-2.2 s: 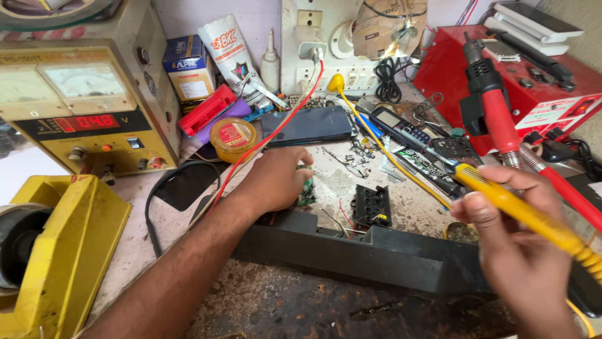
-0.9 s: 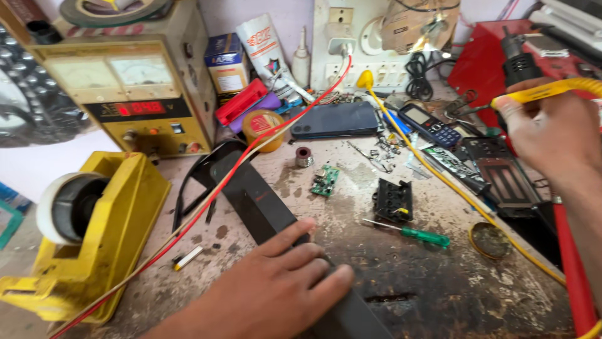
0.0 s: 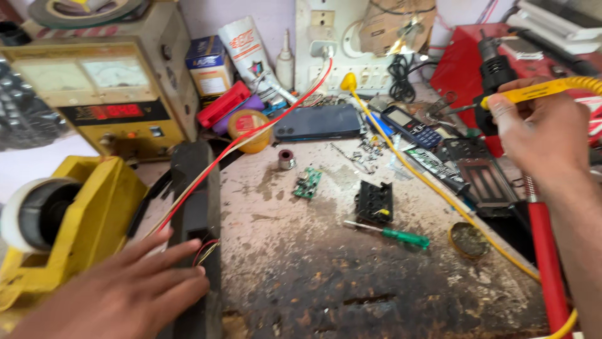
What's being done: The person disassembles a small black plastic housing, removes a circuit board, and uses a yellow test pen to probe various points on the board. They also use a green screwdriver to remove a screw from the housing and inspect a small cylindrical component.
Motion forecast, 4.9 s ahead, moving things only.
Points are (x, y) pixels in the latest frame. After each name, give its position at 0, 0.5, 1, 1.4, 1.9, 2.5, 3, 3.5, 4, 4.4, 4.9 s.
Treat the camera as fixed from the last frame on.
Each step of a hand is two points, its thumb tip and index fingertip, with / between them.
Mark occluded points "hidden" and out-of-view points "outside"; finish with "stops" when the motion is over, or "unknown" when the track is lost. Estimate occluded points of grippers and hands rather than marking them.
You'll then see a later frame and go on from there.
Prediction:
yellow soldering iron: (522, 94) (538, 76) (474, 95) (473, 103) stops
long black speaker casing: (196, 247) (183, 251) (172, 254) (177, 248) stops
small black plastic housing panel: (374, 202) (374, 202) (374, 202) (374, 202) (367, 196) (347, 190) (365, 196) (369, 201) (374, 214) (358, 210) (348, 205)
right hand: (496, 102)/(506, 97) (509, 76)/(517, 73) (456, 108)/(468, 96) (423, 145)/(464, 112) (363, 208)/(371, 190) (354, 190)/(356, 162) (373, 186)/(378, 172) (375, 186)/(374, 182) (390, 181)/(381, 174) (377, 205)/(369, 180) (385, 224)/(387, 208)

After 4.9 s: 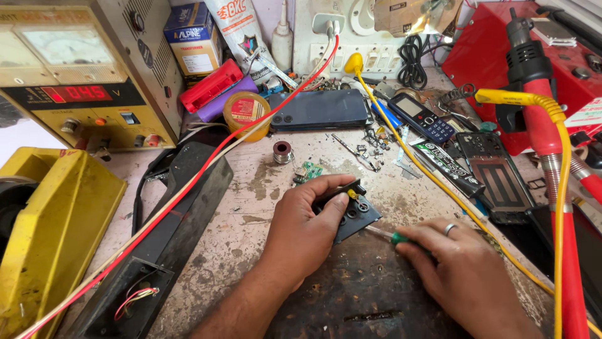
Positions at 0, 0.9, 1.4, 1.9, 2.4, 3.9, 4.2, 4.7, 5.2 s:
small black plastic housing panel: (353, 213) (357, 224) (360, 227) (359, 227) (361, 226) (355, 223) (345, 217) (354, 218) (345, 192)
green-handled screwdriver: (397, 238) (395, 247) (374, 229) (370, 226) (369, 223) (418, 230) (409, 218) (418, 220) (408, 208)
left hand: (344, 199)/(350, 181) (344, 215)/(358, 199) (349, 220)/(360, 201) (346, 216)/(360, 198) (347, 219)/(361, 201) (342, 215)/(343, 198) (339, 207)/(337, 194) (343, 217)/(353, 207) (360, 200)/(356, 183)
right hand: (402, 248)/(405, 228) (391, 252)/(388, 228) (386, 257)/(380, 227) (386, 253)/(377, 224) (387, 248)/(379, 225) (415, 243)/(415, 217) (406, 228)/(409, 204) (412, 228)/(406, 202) (399, 211)/(397, 192)

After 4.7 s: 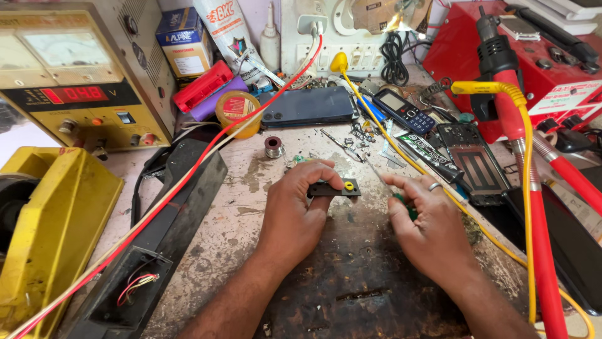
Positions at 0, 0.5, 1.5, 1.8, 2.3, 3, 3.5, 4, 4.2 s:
yellow soldering iron: (474, 88) (474, 88) (474, 88) (474, 88) (474, 88) (474, 88) (474, 88) (479, 84) (493, 81)
small black plastic housing panel: (335, 188) (331, 175) (340, 190) (336, 204) (338, 212) (271, 148) (237, 186) stops
small green circuit board: (296, 162) (296, 162) (296, 162) (296, 162) (296, 162) (296, 162) (296, 162) (296, 162) (306, 176)
green-handled screwdriver: (397, 197) (388, 188) (379, 203) (379, 198) (390, 218) (385, 193) (404, 200) stops
small solder wire spool: (274, 147) (274, 147) (274, 147) (274, 147) (274, 147) (274, 147) (274, 147) (271, 152) (264, 158)
left hand: (327, 192)/(335, 181) (342, 176)/(339, 163) (359, 194)/(349, 171) (316, 161)/(349, 159) (317, 167)/(352, 171) (266, 140)/(266, 132) (277, 171)/(270, 140) (293, 186)/(291, 169) (300, 189)/(300, 159)
right hand: (390, 202)/(385, 180) (378, 187)/(376, 172) (374, 203)/(366, 183) (374, 199)/(368, 181) (365, 208)/(356, 187) (383, 202)/(379, 177) (392, 178)/(415, 140) (457, 82)/(477, 71) (489, 80)/(495, 78)

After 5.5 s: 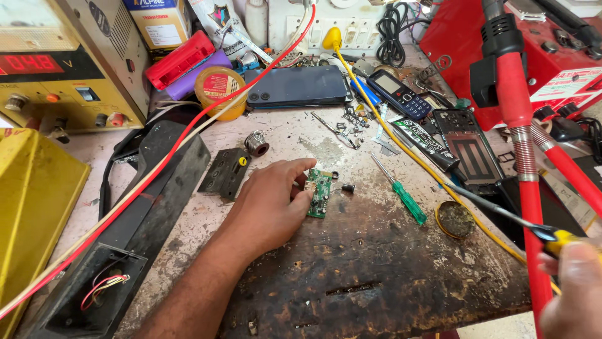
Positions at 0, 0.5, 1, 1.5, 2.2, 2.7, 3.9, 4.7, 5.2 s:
yellow soldering iron: (563, 243) (421, 322) (531, 265) (491, 208) (493, 188) (499, 188) (496, 228) (509, 227) (477, 203)
small green circuit board: (318, 193) (319, 194) (319, 194) (319, 194) (319, 194) (319, 194) hidden (317, 190) (389, 206)
small black cylindrical component: (348, 188) (348, 188) (392, 183) (397, 197) (400, 190) (403, 189) (355, 185) (372, 198) (372, 198)
left hand: (309, 193)/(310, 163) (322, 184)/(326, 166) (406, 195)/(402, 181) (399, 208)/(403, 193) (401, 199)/(405, 184) (409, 197)/(408, 180) (356, 191)/(358, 176) (329, 221)/(318, 156) (382, 248)/(392, 138)
right hand: (569, 247)/(560, 250) (426, 326)/(437, 299) (487, 250)/(498, 238) (416, 208)/(466, 182) (425, 195)/(472, 167) (440, 192)/(474, 178) (465, 213)/(484, 195) (483, 218)/(497, 203) (438, 198)/(458, 178)

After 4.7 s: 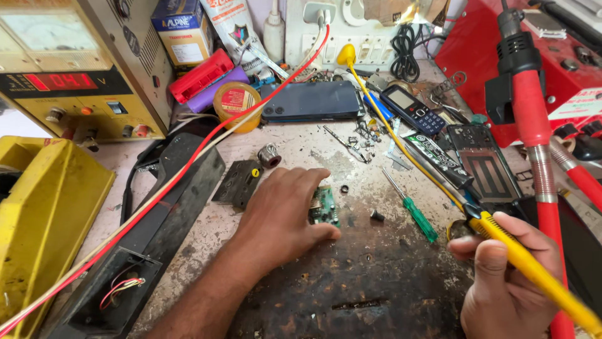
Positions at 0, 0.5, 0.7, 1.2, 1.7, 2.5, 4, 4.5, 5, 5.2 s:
yellow soldering iron: (513, 252) (480, 229) (479, 212) (495, 207) (495, 210) (467, 208) hidden (571, 281) (513, 289) (453, 285)
small green circuit board: (324, 205) (390, 225) (389, 213) (397, 192) (396, 192) (382, 189) (351, 194) (337, 198) (328, 198) (329, 197)
left hand: (335, 236)/(326, 172) (382, 267)/(393, 161) (377, 251)/(392, 170) (373, 210)/(380, 185) (369, 200)/(376, 174) (361, 193)/(369, 177) (346, 207)/(350, 173) (331, 204)/(339, 172) (323, 202)/(327, 174) (324, 202)/(326, 177)
right hand: (489, 241)/(505, 225) (443, 218)/(463, 200) (428, 207)/(460, 190) (431, 201)/(487, 182) (428, 205)/(489, 185) (404, 208)/(454, 178) unknown

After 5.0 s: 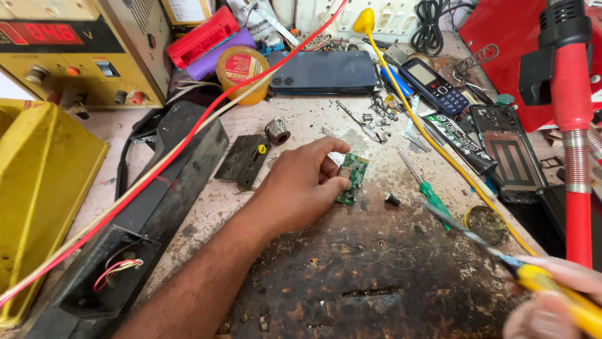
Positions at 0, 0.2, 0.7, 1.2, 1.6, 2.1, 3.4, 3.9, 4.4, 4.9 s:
yellow soldering iron: (550, 287) (490, 282) (465, 273) (464, 274) (462, 272) (461, 274) (458, 277) (457, 281) (461, 285) (463, 295)
right hand: (548, 276)/(547, 260) (479, 268)/(488, 246) (438, 258)/(459, 241) (437, 258)/(459, 238) (435, 258)/(456, 238) (436, 257)/(456, 242) (432, 260)/(451, 245) (433, 262)/(452, 246) (435, 265)/(456, 249) (439, 274)/(457, 260)

